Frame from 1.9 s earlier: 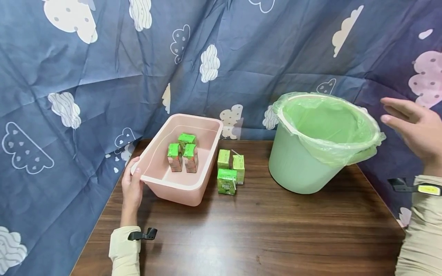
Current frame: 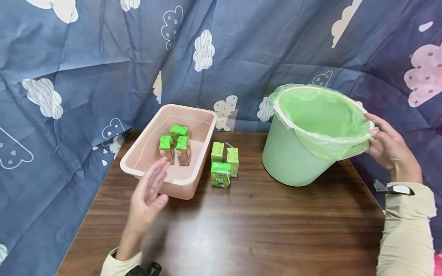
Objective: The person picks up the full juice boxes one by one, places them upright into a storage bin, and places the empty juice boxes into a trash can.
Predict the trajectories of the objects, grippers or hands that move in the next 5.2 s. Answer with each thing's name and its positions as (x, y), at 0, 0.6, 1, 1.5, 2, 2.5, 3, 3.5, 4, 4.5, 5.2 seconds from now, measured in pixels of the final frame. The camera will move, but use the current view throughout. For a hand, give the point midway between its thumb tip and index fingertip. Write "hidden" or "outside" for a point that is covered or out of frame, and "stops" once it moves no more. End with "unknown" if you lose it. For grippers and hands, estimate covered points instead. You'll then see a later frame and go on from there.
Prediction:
bright green juice box with straw: (220, 175) (220, 175) (221, 175) (221, 173) (221, 173) (220, 174) (220, 182) (233, 170) (253, 136) (281, 99) (320, 76)
left hand: (173, 178) (225, 182) (227, 174) (229, 171) (229, 171) (229, 174) (230, 182) (242, 172) (263, 138) (289, 99) (331, 75)

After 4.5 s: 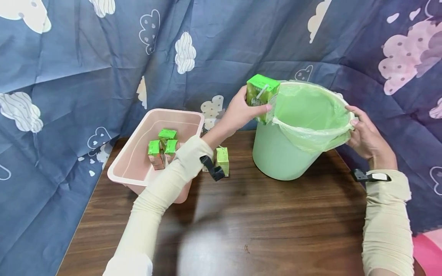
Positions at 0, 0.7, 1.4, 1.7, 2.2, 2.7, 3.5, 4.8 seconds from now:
bright green juice box with straw: (262, 97) (298, 72) hidden hidden hidden hidden hidden hidden
left hand: (270, 96) (309, 71) (304, 69) (293, 78) (272, 106) (240, 130) (226, 160) (230, 156)

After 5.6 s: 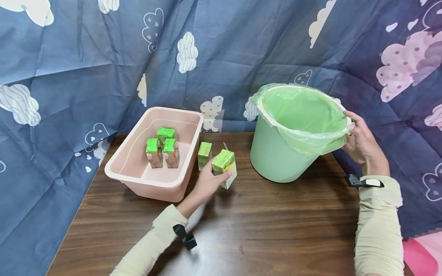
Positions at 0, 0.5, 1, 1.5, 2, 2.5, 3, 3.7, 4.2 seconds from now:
lime and white juice box with straw: (224, 167) (221, 167) (232, 143) (254, 113) (211, 185) stops
left hand: (235, 163) (230, 164) (242, 140) (263, 106) (270, 100) (253, 106) (228, 130) (208, 159) (211, 179)

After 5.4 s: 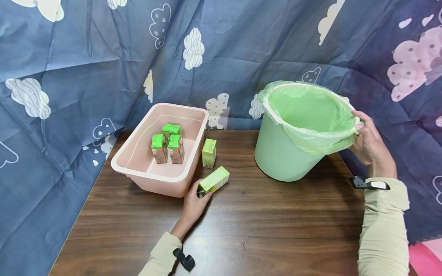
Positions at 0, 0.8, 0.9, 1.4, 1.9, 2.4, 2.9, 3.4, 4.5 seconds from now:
lime and white juice box with straw: (214, 181) (222, 181) (224, 181) (240, 168) (262, 132) (289, 95) (316, 79) hidden hidden
left hand: (215, 186) (221, 186) (222, 186) (235, 168) (256, 133) (280, 98) (303, 84) (305, 81) (258, 151)

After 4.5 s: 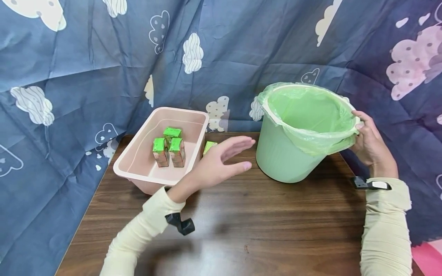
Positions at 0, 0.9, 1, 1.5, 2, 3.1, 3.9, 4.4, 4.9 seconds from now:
lime and white juice box with straw: (209, 148) (209, 148) (209, 148) (209, 148) (209, 152) (214, 153) (228, 176) (223, 170) (226, 148)
left hand: (257, 152) (219, 170) (219, 168) (215, 162) (216, 151) (224, 151) (241, 171) (236, 163) (237, 140)

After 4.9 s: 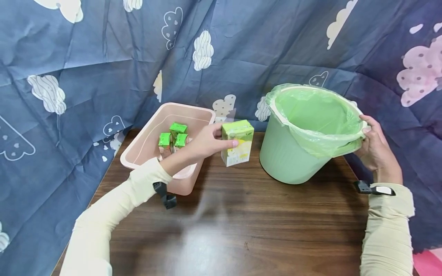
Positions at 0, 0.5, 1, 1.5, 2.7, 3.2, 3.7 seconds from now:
lime and white juice box with straw: (237, 143) (259, 114) (287, 86) (308, 82) hidden hidden hidden
left hand: (245, 138) (269, 108) (297, 80) (320, 76) (298, 91) (265, 113) (212, 133)

